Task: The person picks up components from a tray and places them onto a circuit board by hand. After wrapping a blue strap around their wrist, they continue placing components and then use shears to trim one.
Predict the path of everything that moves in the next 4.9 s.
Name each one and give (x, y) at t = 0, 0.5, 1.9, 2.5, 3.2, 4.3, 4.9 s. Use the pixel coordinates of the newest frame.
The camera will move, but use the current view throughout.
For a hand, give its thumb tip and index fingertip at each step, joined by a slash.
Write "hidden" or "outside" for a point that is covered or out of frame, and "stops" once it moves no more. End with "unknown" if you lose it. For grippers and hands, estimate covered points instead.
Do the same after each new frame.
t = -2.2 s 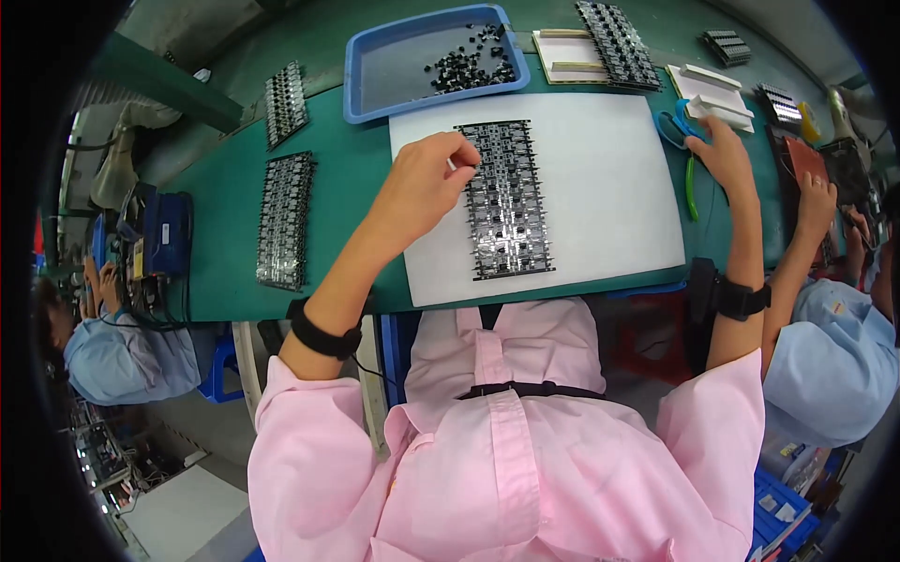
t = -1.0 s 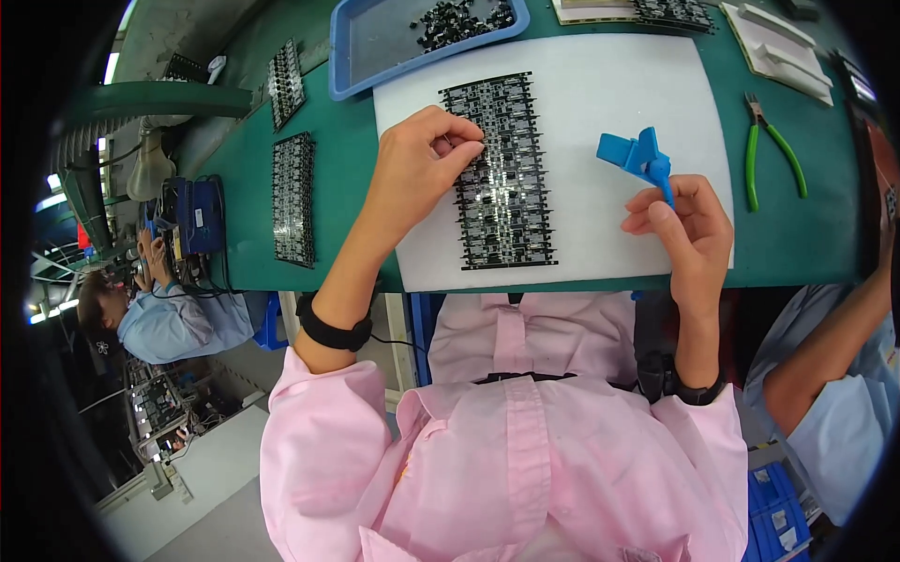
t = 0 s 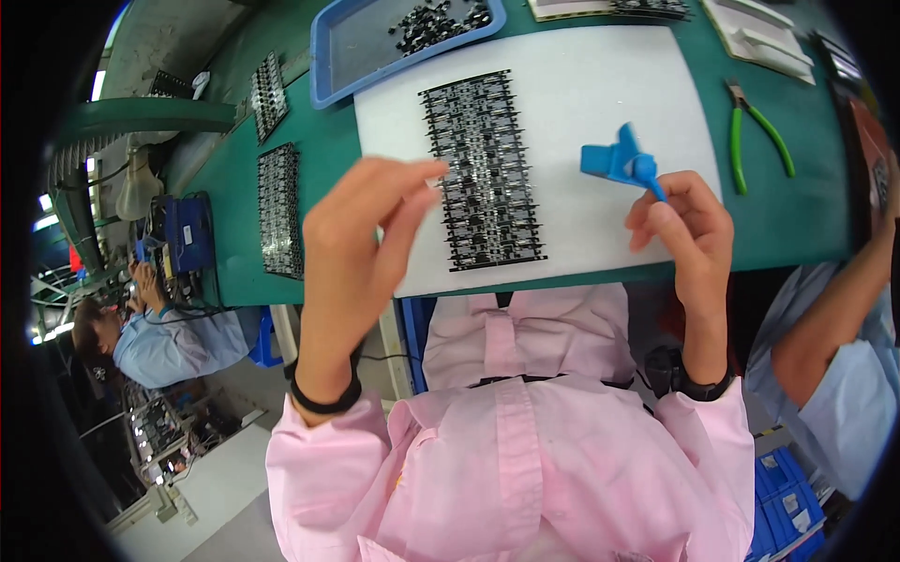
blue anti-static wrist strap: (622, 162) (552, 372) (575, 517) (635, 476) (607, 503) hidden hidden
left hand: (433, 201)/(436, 171) (538, 397)/(532, 358) (566, 528)/(558, 497) (603, 473)/(618, 441) (561, 476)/(568, 451) (314, 196)/(316, 188) (377, 49)/(376, 38)
right hand: (652, 209)/(647, 201) (586, 386)/(583, 379) (539, 383)/(478, 395) (785, 280)/(867, 166) (452, 494)/(397, 502) (426, 99)/(420, 91) (415, 28)/(418, 20)

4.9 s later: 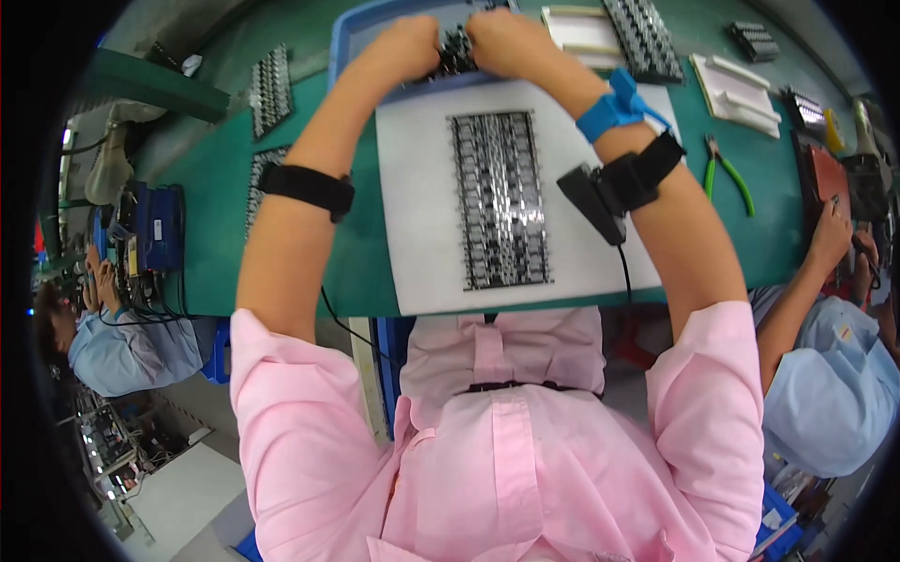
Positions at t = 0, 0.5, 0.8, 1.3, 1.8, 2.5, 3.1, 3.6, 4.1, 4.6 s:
small black component: hidden hidden (634, 230) (544, 194) (480, 144) (474, 154) hidden hidden hidden hidden
small black component: hidden hidden hidden (419, 244) (424, 196) (412, 202) (416, 203) (455, 174) (497, 145) (513, 144)
left hand: (429, 54)/(428, 43) (439, 66)/(441, 64) (405, 61)/(406, 60) (411, 247)/(423, 233) (414, 206)/(416, 200) (409, 209)/(404, 204) (413, 209)/(408, 205) (409, 206)/(405, 201) (491, 147)/(490, 140) (507, 144)/(504, 138)
right hand: (477, 45)/(479, 38) (650, 122)/(646, 135) (656, 244)/(627, 227) (551, 197)/(537, 190) (493, 150)/(479, 141) (482, 157)/(476, 149) (486, 157)/(473, 148) (550, 236)/(536, 196) (574, 246)/(565, 202) (582, 241)/(575, 196)

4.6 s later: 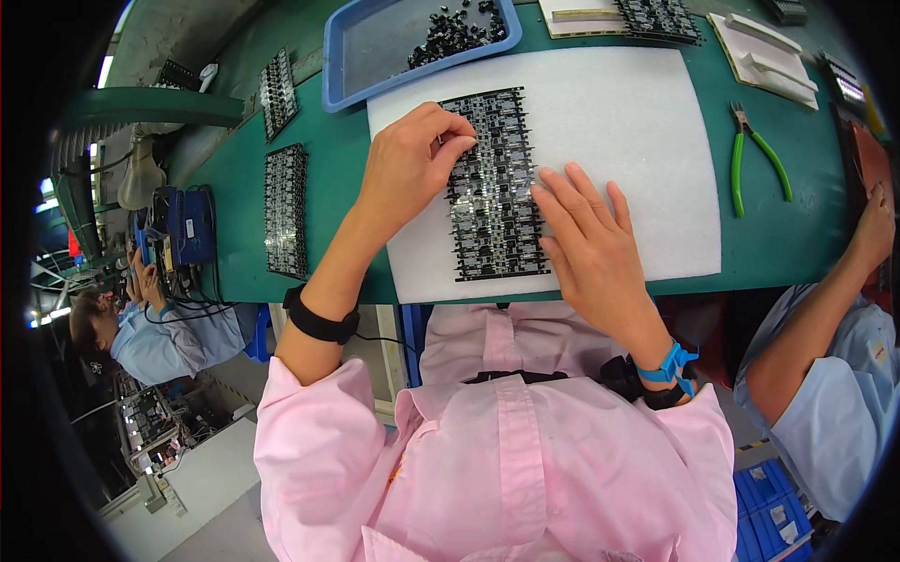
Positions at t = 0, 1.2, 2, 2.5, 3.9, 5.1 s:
small black component: hidden hidden hidden hidden (368, 218) (404, 151)
left hand: (467, 140)/(464, 134) (374, 87)/(377, 66) (386, 74)/(392, 61) (395, 68)/(395, 66) (366, 225)/(367, 210) (393, 161)/(405, 145)
right hand: (554, 238)/(540, 191) (547, 196)/(532, 171) (417, 39)/(419, 32) (439, 42)/(449, 38) (454, 143)/(449, 136) (513, 248)/(497, 228)

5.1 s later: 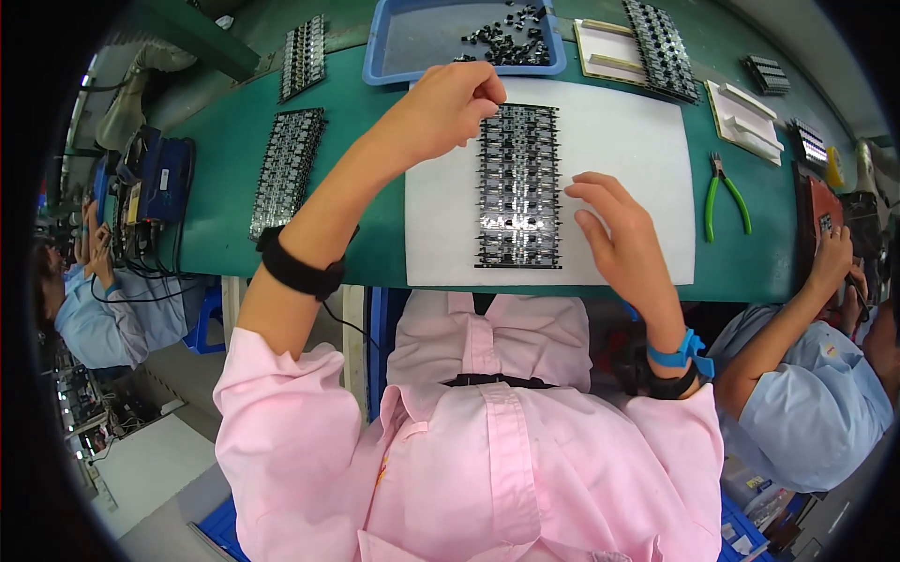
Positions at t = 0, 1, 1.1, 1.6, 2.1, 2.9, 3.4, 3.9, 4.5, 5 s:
small black component: hidden hidden hidden hidden hidden hidden hidden hidden (540, 111) (574, 122)
small black component: (499, 105) (536, 111) (537, 113) hidden hidden hidden hidden hidden hidden hidden
left hand: (487, 111)/(498, 101) (529, 113)/(530, 108) (530, 114)/(529, 109) (529, 115)/(528, 110) (472, 45)/(472, 33) (470, 49)/(467, 42) (471, 53)/(465, 48) (473, 40)/(473, 42) (499, 98)/(507, 96) (515, 97)/(516, 90)
right hand: (583, 212)/(575, 191) (606, 221)/(597, 199) (606, 221)/(597, 199) (604, 221)/(596, 199) (609, 126)/(600, 115) (527, 18)/(533, 21) unknown

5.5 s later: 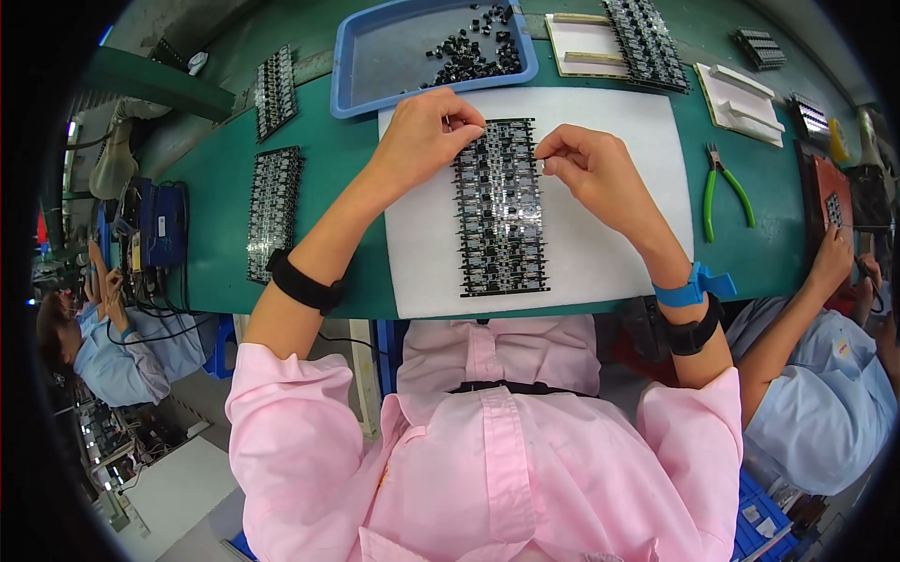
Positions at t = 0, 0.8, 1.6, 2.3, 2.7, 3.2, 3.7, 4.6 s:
small black component: (540, 163) (499, 129) (472, 144) (466, 137) (443, 160) (448, 160) (437, 153) (414, 171)
left hand: (476, 131)/(476, 125) (436, 81)/(431, 69) unknown
right hand: (554, 164)/(544, 154) (503, 125)/(500, 116) (477, 150)/(472, 137) (470, 145)/(464, 132) (450, 164)/(449, 148) (451, 167)/(452, 145) (444, 163)/(442, 143) (436, 173)/(423, 157)

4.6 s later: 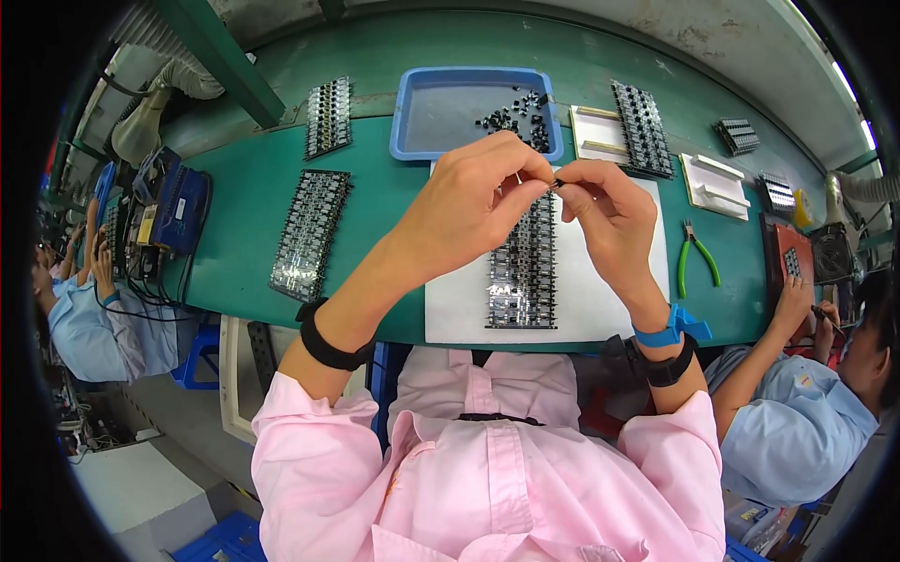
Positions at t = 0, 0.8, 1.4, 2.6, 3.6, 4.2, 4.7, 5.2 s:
green-handled shears: (692, 250) (692, 250) (692, 250) (692, 250) (692, 250) (693, 237) (531, 295) (516, 303)
small black component: (555, 184) (558, 186) (557, 187) hidden (566, 232) (506, 228) (508, 259) (501, 272)
left hand: (532, 186)/(540, 180) (537, 187)/(546, 179) (533, 190)/(545, 179) (558, 212)/(558, 196) (556, 240)/(559, 225) (502, 234)/(503, 225) (504, 265)/(504, 250) (497, 277)/(492, 261)
right hand: (562, 190)/(559, 178) (560, 190)/(555, 180) (561, 196)/(560, 187) (570, 202)/(564, 206) (666, 223)/(672, 216) (682, 260)/(681, 241) (557, 323)/(555, 278) (547, 337)/(541, 292)

